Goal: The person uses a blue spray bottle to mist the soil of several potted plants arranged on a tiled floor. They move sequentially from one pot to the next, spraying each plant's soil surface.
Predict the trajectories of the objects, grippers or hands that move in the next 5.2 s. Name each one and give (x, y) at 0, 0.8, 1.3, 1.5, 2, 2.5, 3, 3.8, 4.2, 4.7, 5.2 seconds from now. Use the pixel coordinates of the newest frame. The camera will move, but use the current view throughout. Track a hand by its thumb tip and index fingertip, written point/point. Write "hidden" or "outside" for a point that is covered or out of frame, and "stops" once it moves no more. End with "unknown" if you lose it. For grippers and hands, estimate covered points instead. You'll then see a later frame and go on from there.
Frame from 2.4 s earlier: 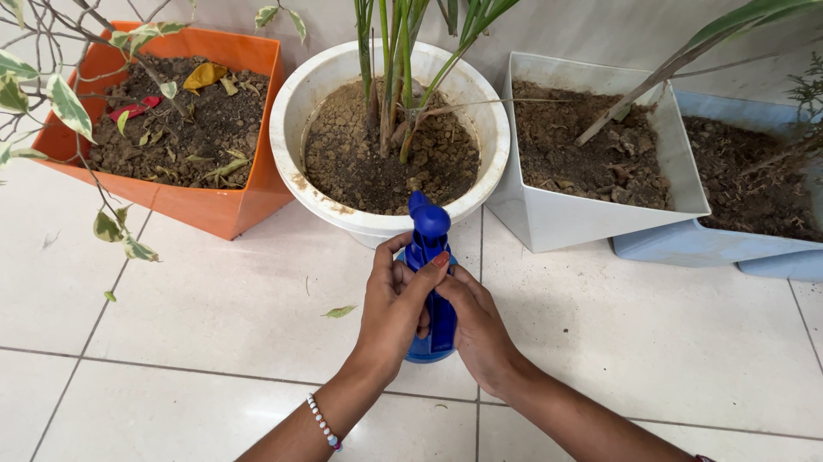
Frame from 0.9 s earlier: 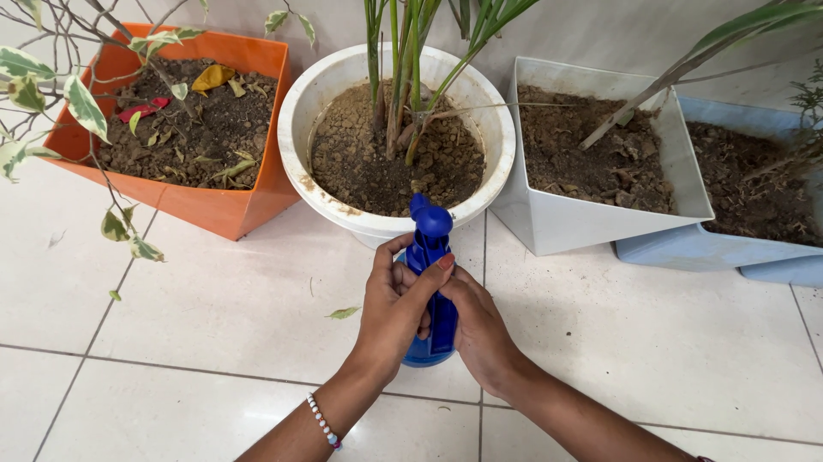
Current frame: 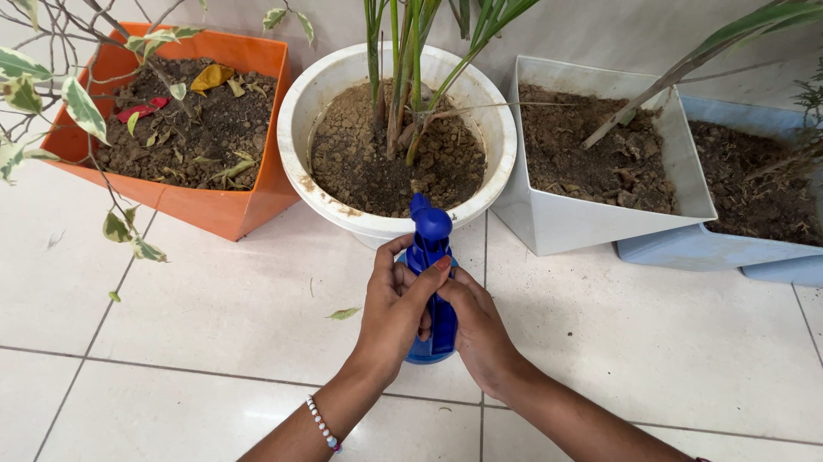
blue spray bottle: (428, 281) (429, 282) (429, 283) (429, 282) (430, 282) (445, 283) (596, 278) (624, 284) (618, 281) (622, 272) (616, 274)
left hand: (444, 263)/(421, 244) (446, 262)/(423, 244) (445, 262)/(422, 244) (446, 263)/(421, 246) (446, 263)/(419, 242) (464, 263)/(435, 240) (687, 290)/(633, 243) (713, 257)/(615, 234) (710, 248)/(605, 223) (692, 263)/(608, 219) (674, 260)/(600, 223)
right hand: (442, 275)/(418, 281) (445, 277)/(420, 281) (443, 277)/(419, 282) (443, 276)/(418, 283) (442, 276)/(417, 278) (462, 269)/(430, 266) (644, 273)/(600, 273) (677, 255)/(621, 255) (666, 249)/(622, 247) (656, 266)/(607, 268) (653, 263)/(601, 273)

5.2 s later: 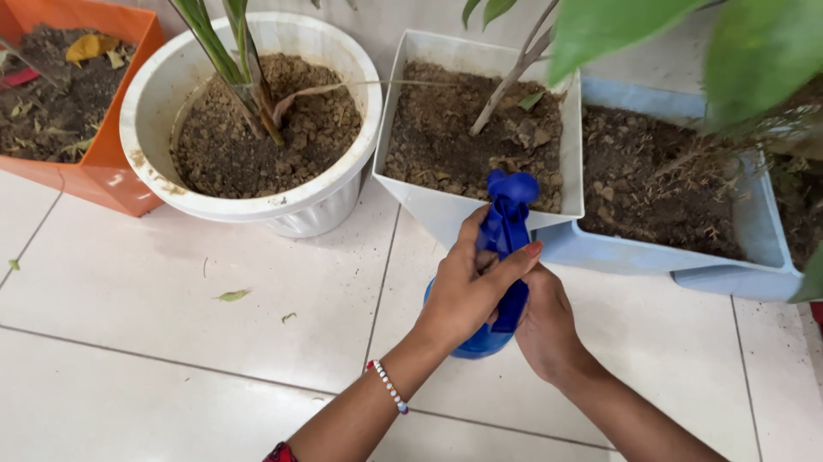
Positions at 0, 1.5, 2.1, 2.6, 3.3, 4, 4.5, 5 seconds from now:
blue spray bottle: (492, 267) (501, 277) (490, 274) (486, 275) (485, 275) (480, 268) (472, 275) (473, 277)
left hand: (534, 254)/(487, 213) (537, 255)/(492, 221) (517, 247)/(483, 216) (514, 247)/(485, 218) (513, 241)/(478, 218) (505, 239)/(471, 210) (492, 232)/(457, 213) (491, 237)/(461, 214)
right hand: (532, 256)/(484, 265) (529, 260)/(491, 284) (515, 257)/(482, 278) (508, 253)/(473, 278) (509, 247)/(470, 274) (500, 248)/(464, 253) (490, 242)/(452, 264) (486, 247)/(455, 269)

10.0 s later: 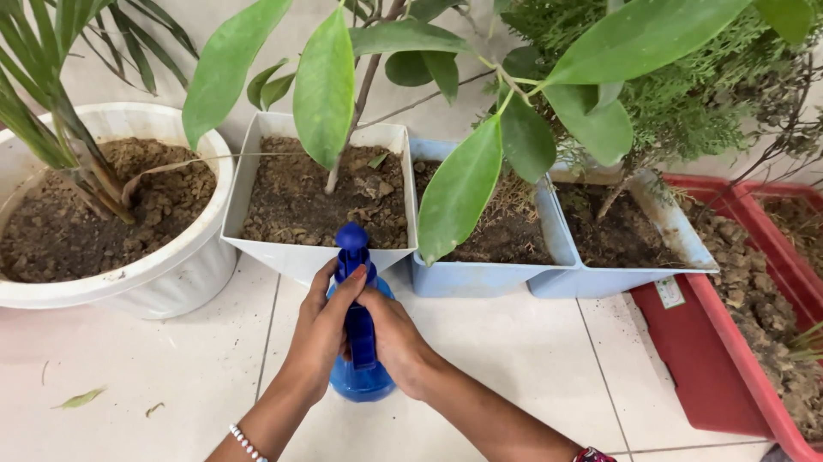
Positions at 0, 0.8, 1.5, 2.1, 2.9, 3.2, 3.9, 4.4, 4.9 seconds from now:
blue spray bottle: (359, 314) (359, 312) (358, 310) (355, 311) (523, 329) (540, 325) (536, 311) (530, 306) (531, 314)
left hand: (357, 270)/(343, 264) (358, 278)/(346, 260) (363, 277)/(345, 262) (356, 279)/(337, 263) (560, 264)/(514, 267) (581, 262)/(534, 263) (556, 260)/(514, 256) (550, 261)/(503, 258) (549, 268)/(500, 262)
right hand: (361, 285)/(339, 313) (361, 288)/(340, 314) (365, 288)/(340, 311) (357, 286)/(332, 310) (540, 274)/(516, 313) (557, 273)/(536, 307) (543, 272)/(522, 302) (542, 270)/(511, 298) (539, 275)/(519, 307)

